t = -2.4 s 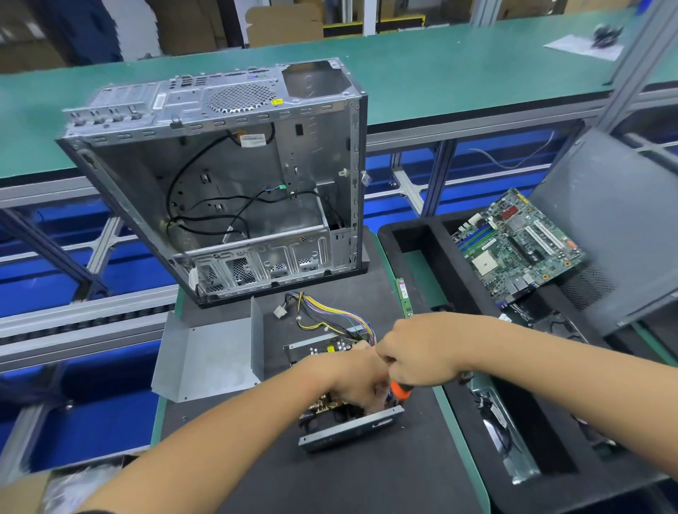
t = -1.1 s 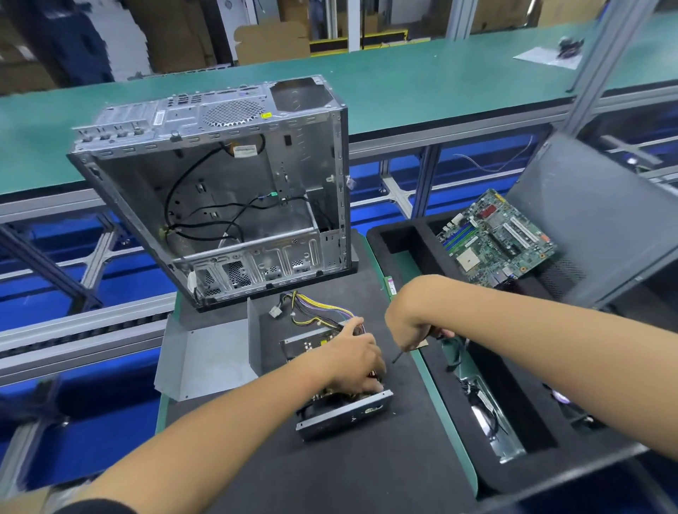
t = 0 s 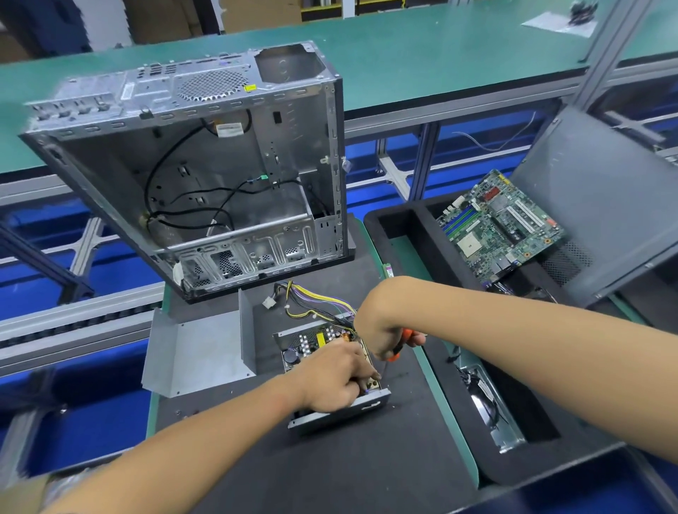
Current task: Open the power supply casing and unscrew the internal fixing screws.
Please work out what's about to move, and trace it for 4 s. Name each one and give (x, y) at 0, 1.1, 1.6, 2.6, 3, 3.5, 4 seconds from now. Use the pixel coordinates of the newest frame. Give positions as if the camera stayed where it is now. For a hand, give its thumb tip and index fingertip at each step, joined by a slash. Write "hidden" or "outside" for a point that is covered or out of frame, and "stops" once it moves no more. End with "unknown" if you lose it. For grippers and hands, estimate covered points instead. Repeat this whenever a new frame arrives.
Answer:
orange and black screwdriver: (397, 348) (390, 347) (388, 349) (370, 362) (371, 360) (368, 364) (366, 367)
right hand: (390, 341)/(396, 338) (383, 341)/(390, 341) (380, 344)/(389, 343) (363, 346)/(365, 351) (370, 338)/(377, 343) (356, 350)/(367, 341) (358, 335)/(369, 346)

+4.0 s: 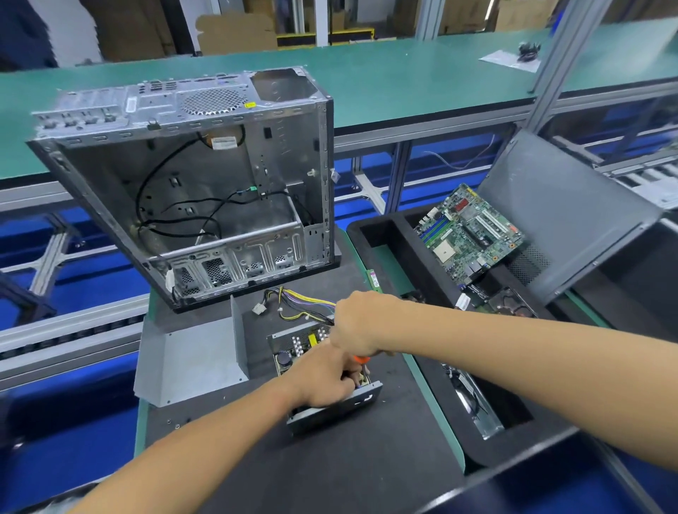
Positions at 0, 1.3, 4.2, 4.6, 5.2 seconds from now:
orange and black screwdriver: (360, 358) (360, 357) (377, 345) (380, 337) (387, 327)
right hand: (352, 329)/(363, 339) (364, 353)/(346, 346) (384, 338)/(373, 329) (382, 333)/(377, 323) (384, 323)/(385, 312)

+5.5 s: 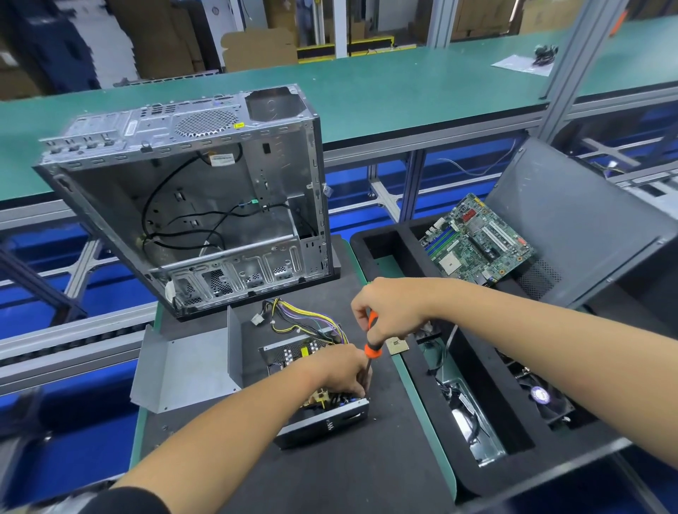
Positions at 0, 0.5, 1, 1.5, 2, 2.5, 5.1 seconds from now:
orange and black screwdriver: (373, 343) (386, 309) (302, 283) (234, 318) (239, 326) (250, 330) hidden
left hand: (361, 389)/(364, 386) (359, 340)/(355, 342) (245, 311)/(256, 308) (194, 421)/(198, 423) (185, 418)/(201, 415) (235, 395)/(222, 403) (273, 422)/(271, 420)
right hand: (369, 339)/(372, 328) (394, 309)/(396, 296) (314, 292)/(318, 287) (241, 325)/(248, 322) (247, 333)/(254, 323) (265, 328)/(266, 323) unknown

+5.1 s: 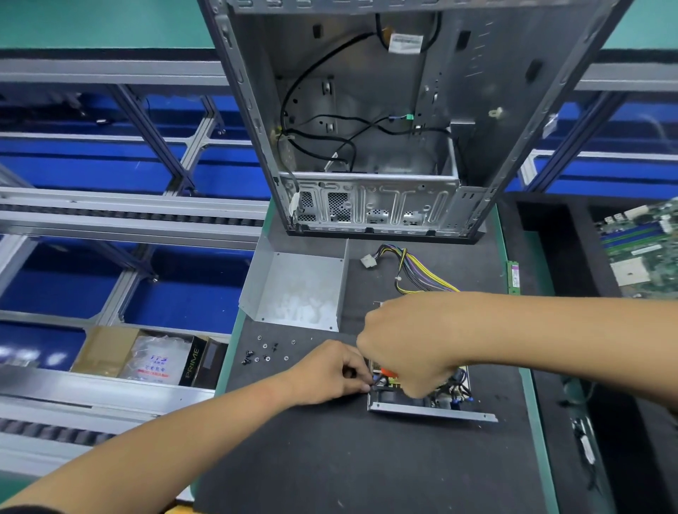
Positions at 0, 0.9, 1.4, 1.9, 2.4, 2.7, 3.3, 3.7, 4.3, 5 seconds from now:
left hand: (368, 383)/(368, 382) (362, 380)/(355, 383) (357, 374)/(360, 377) (363, 379)/(367, 386) (359, 382)/(369, 386) (357, 385)/(367, 383) (355, 385)/(367, 386) (355, 385)/(367, 386) (362, 382)/(367, 385) (362, 380)/(367, 385)

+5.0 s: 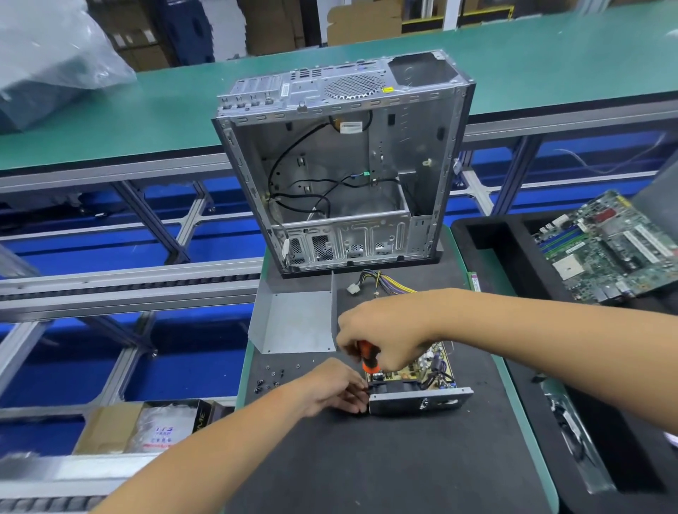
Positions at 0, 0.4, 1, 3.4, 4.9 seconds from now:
right hand: (372, 358)/(358, 355) (371, 349)/(358, 348) (361, 329)/(367, 323) (353, 342)/(358, 335) (375, 363)/(376, 348)

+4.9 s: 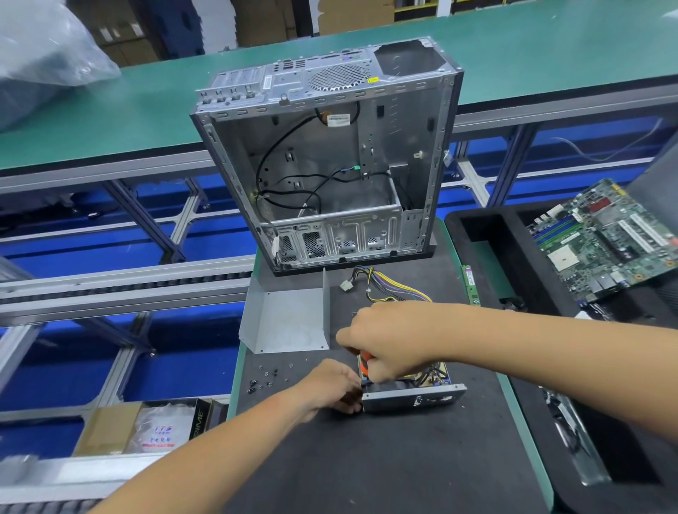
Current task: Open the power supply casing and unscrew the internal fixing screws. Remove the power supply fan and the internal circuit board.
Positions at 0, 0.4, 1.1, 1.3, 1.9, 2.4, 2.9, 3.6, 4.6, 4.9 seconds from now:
orange and black screwdriver: (364, 364) (353, 357) (347, 348) (346, 341) (365, 334) (363, 335) (398, 283) (465, 359) (465, 367) (465, 367)
left hand: (357, 385)/(362, 390) (338, 389)/(346, 381) (305, 365)/(310, 365) (295, 362)/(307, 361) (290, 366)/(303, 368) (291, 365)/(302, 365) (368, 331)/(363, 341) (418, 341)/(423, 343) (425, 362)/(427, 362) (425, 358)/(422, 361)
right hand: (365, 364)/(366, 348) (352, 358)/(350, 342) (353, 353)/(364, 335) (345, 343)/(366, 333) (365, 334)/(388, 328) (365, 339)/(382, 332) (394, 302)/(404, 289) (457, 363)/(470, 354) (441, 366)/(446, 372) (445, 367)/(446, 377)

